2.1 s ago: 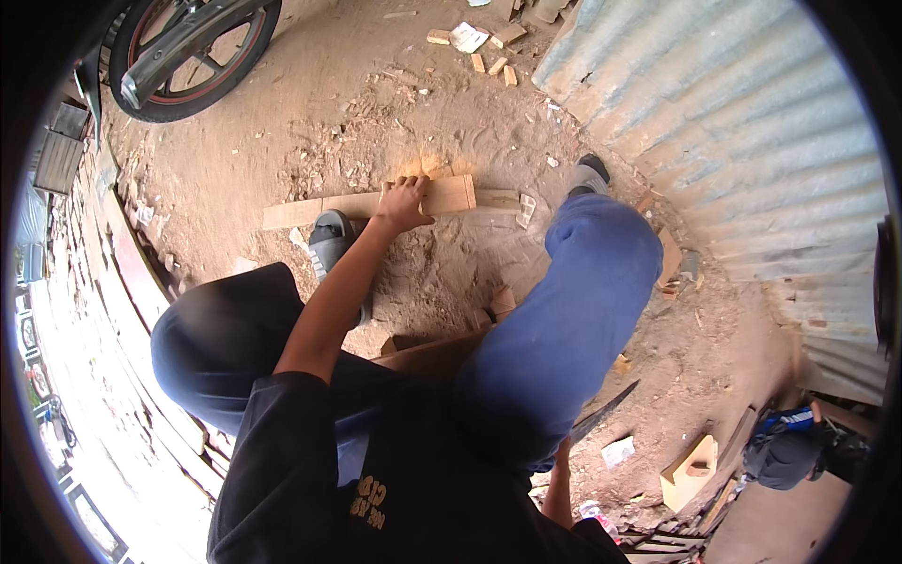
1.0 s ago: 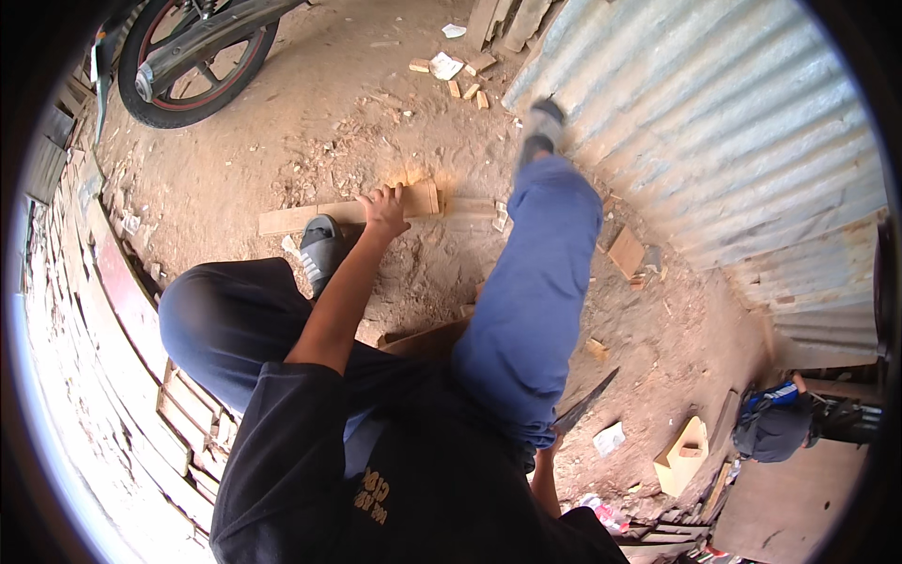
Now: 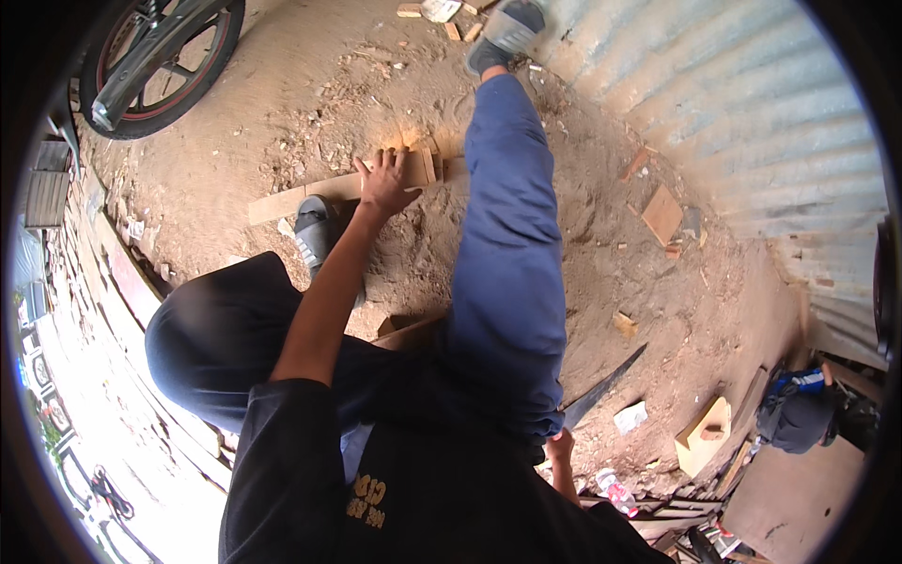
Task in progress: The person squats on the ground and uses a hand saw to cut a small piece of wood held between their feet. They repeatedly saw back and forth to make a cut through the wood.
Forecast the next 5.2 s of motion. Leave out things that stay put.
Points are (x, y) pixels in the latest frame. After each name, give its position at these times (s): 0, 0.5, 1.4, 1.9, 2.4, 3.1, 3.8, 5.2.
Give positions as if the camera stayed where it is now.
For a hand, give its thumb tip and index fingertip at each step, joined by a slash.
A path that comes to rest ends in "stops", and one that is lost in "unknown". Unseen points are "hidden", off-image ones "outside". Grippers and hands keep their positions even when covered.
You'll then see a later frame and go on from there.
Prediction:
hand saw with wooden handle: (592, 396) (593, 399) (594, 400) (600, 427) (596, 254) (444, 221) (430, 222) (419, 218)
small wooden block: (399, 171) (401, 170) (401, 171) (404, 172) (403, 166) (389, 171) stops
left hand: (418, 192)/(402, 147) (418, 191)/(404, 147) (424, 190)/(405, 150) (424, 190)/(410, 150) (426, 185)/(409, 145) (408, 194)/(389, 152) (396, 198)/(382, 152) (394, 197)/(385, 151)
right hand: (547, 433)/(552, 431) (549, 430)/(562, 428) (528, 452)/(534, 452) (577, 446)/(579, 447) (596, 362)/(581, 351) (454, 286)/(459, 292) (438, 290)/(441, 296) (435, 280)/(448, 292)

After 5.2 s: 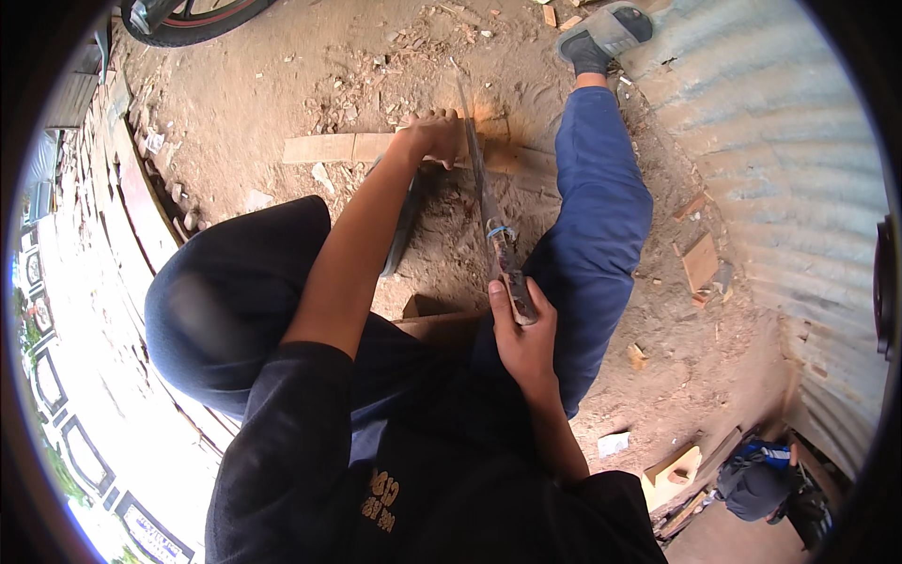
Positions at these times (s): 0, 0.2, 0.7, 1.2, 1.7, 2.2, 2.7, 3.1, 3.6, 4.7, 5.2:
hand saw with wooden handle: (492, 211) (490, 236) (502, 269) (497, 266) (502, 264) (494, 260) (498, 284) (499, 284) (495, 262) (501, 282) (488, 243)
left hand: (448, 169)/(449, 117) (447, 165)/(448, 113) (449, 159)/(446, 119) (445, 161)/(447, 112) (442, 153)/(439, 117) (456, 169)/(439, 112) (459, 171)/(443, 113) (460, 166)/(443, 110) (463, 160)/(439, 108) stops
right hand: (494, 285)/(502, 300) (490, 314)/(505, 330) (510, 351)/(539, 309) (502, 353)/(523, 304) (503, 349)/(527, 303) (498, 342)/(527, 292) (498, 369)/(529, 318) (501, 369)/(525, 323) (496, 344)/(518, 298) (506, 362)/(529, 316) (492, 332)/(510, 287)

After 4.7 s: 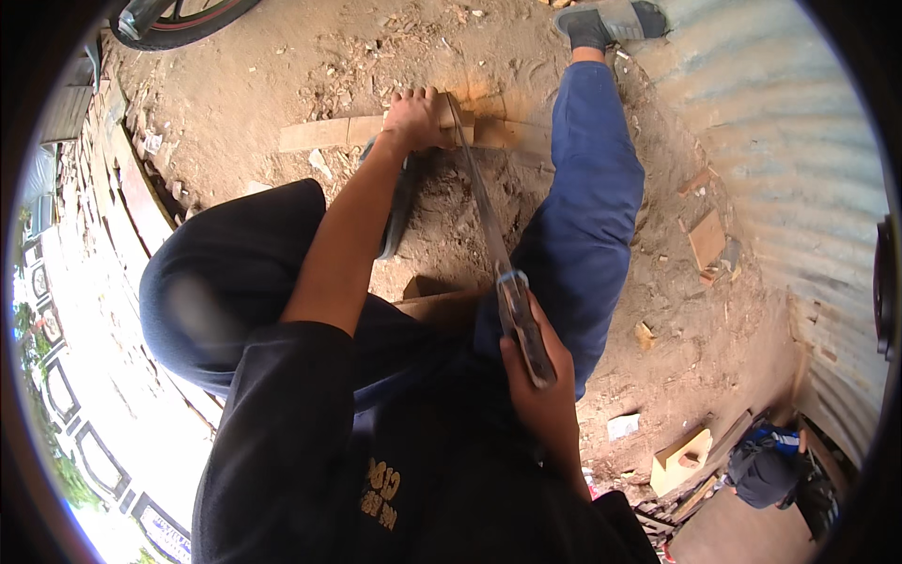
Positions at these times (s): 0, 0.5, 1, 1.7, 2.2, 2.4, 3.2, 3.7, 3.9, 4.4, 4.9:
hand saw with wooden handle: (498, 254) (483, 216) (491, 241) (485, 226) (494, 253) (485, 219) (496, 236) (484, 252) (480, 223) (448, 235) (475, 234)
small wooden block: (424, 114) (423, 115) (425, 118) (425, 119) (425, 118) (426, 118) (425, 113) (425, 121) (425, 117) (403, 120) (425, 122)
left hand: (454, 144)/(426, 89) (449, 149)/(426, 89) (454, 150)/(428, 88) (448, 156)/(431, 94) (454, 148)/(432, 85) (455, 148)/(432, 89) (459, 143)/(427, 92) (450, 143)/(433, 99) (451, 143)/(433, 96) (416, 142)/(410, 98) (445, 149)/(428, 98)
right hand: (505, 338)/(528, 289) (490, 307)/(507, 261) (495, 324)/(518, 276) (489, 307)/(505, 265) (501, 335)/(521, 289) (491, 300)/(509, 258) (501, 323)/(521, 273) (490, 337)/(513, 289) (481, 307)/(497, 266) (441, 313)/(465, 269) (467, 316)/(491, 274)

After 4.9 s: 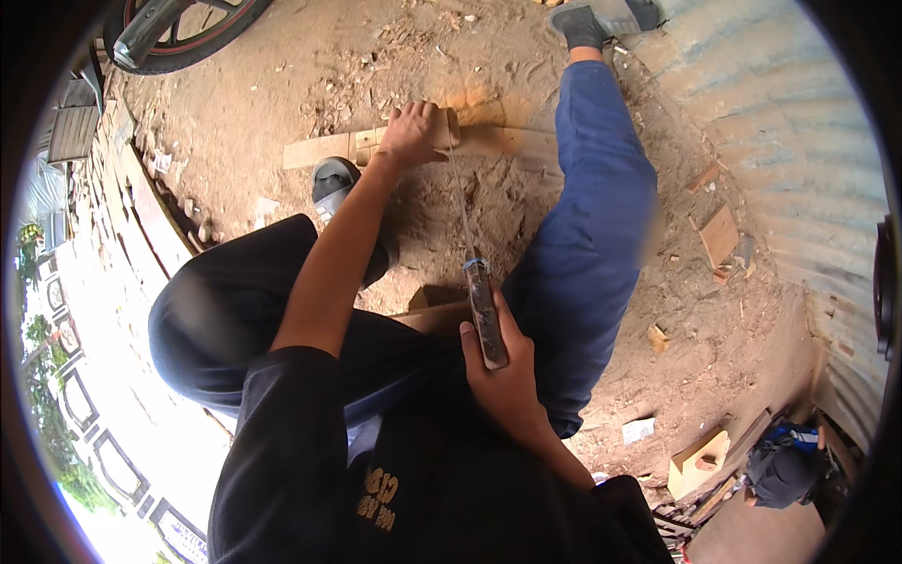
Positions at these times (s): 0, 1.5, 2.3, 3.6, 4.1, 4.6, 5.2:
hand saw with wooden handle: (471, 247) (473, 241) (474, 241) (476, 234) (478, 262) (486, 264) (493, 285)
left hand: (446, 157)/(426, 106) (442, 134)/(429, 110) (443, 126)/(434, 103) (445, 125)/(430, 111) (439, 131)/(429, 106) stops
right hand: (465, 329)/(489, 286) (476, 322)/(499, 274) (483, 323)/(502, 284) (489, 331)/(506, 271) (494, 349)/(510, 283) (498, 356)/(516, 289) (497, 376)/(523, 308)

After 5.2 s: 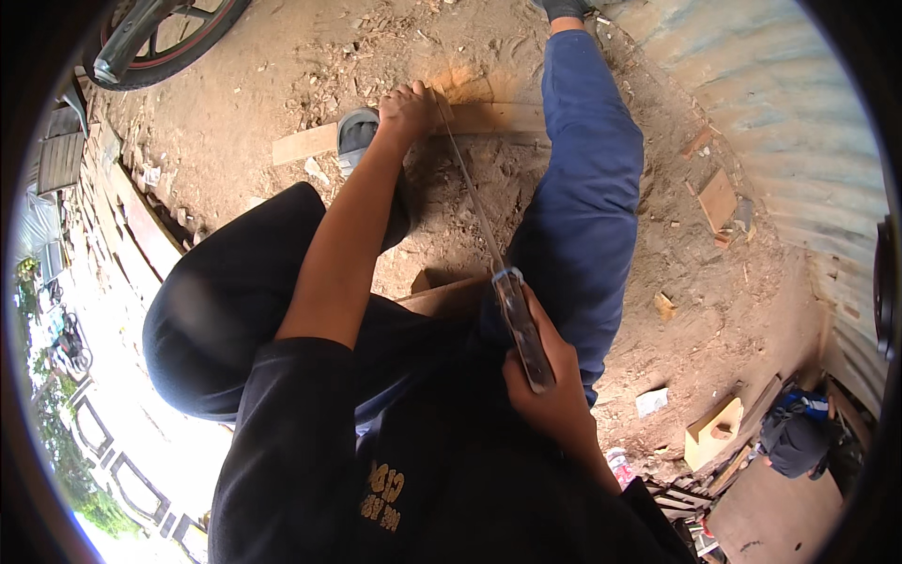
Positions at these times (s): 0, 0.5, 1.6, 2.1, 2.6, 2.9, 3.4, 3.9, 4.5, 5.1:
hand saw with wooden handle: (495, 254) (483, 227) (489, 208) (503, 244) (499, 242) (493, 239) (467, 243) (454, 239) (489, 230) (482, 217)
left hand: (431, 114)/(418, 94) (421, 125)/(423, 94) (435, 142)/(428, 89) (444, 130)/(419, 86) (415, 142)/(416, 96) (424, 142)/(419, 93) (442, 131)/(422, 82) (436, 129)/(416, 85) (443, 132)/(425, 91) (433, 136)/(419, 83)
right hand: (507, 348)/(527, 274) (495, 323)/(514, 248) (506, 297)/(515, 231) (526, 333)/(543, 264) (521, 336)/(534, 262) (511, 331)/(527, 257) (470, 341)/(505, 267) (478, 335)/(506, 265) (502, 313)/(517, 259) (489, 300)/(502, 241)

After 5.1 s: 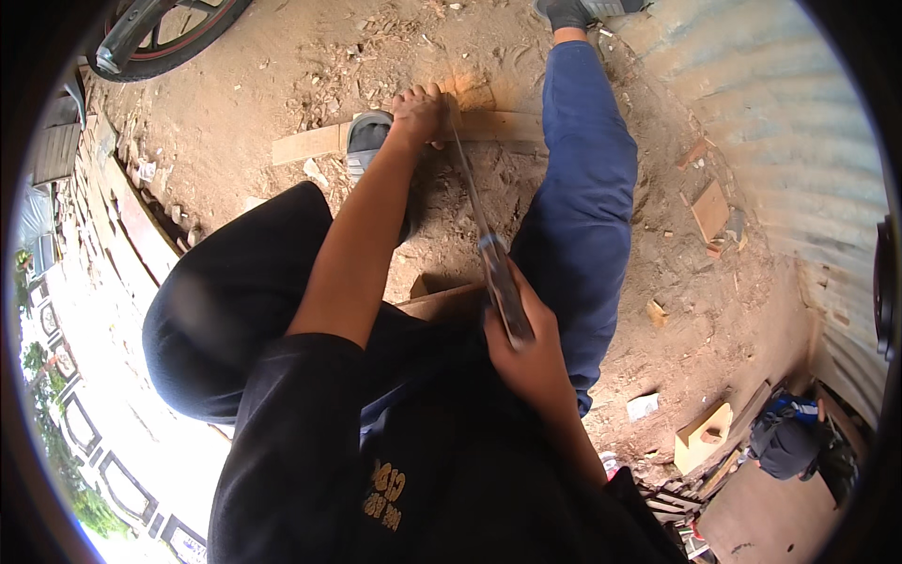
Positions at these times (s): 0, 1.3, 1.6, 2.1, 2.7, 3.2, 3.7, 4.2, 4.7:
hand saw with wooden handle: (483, 226) (487, 214) (483, 216) (502, 261) (488, 218) (475, 226) stops
left hand: (439, 143)/(427, 89) (437, 142)/(425, 92) (439, 141)/(428, 90) (439, 144)/(428, 91) (438, 143)/(428, 90) (437, 141)/(426, 90) (432, 109)/(423, 92) (431, 114)/(424, 95) (443, 120)/(430, 95)
right hand: (496, 309)/(511, 251) (505, 303)/(506, 252) (499, 303)/(508, 247) (515, 350)/(531, 291) (499, 309)/(513, 248) (477, 327)/(496, 270) (589, 324)/(611, 299) (575, 330)/(594, 310) (576, 311)/(593, 290)

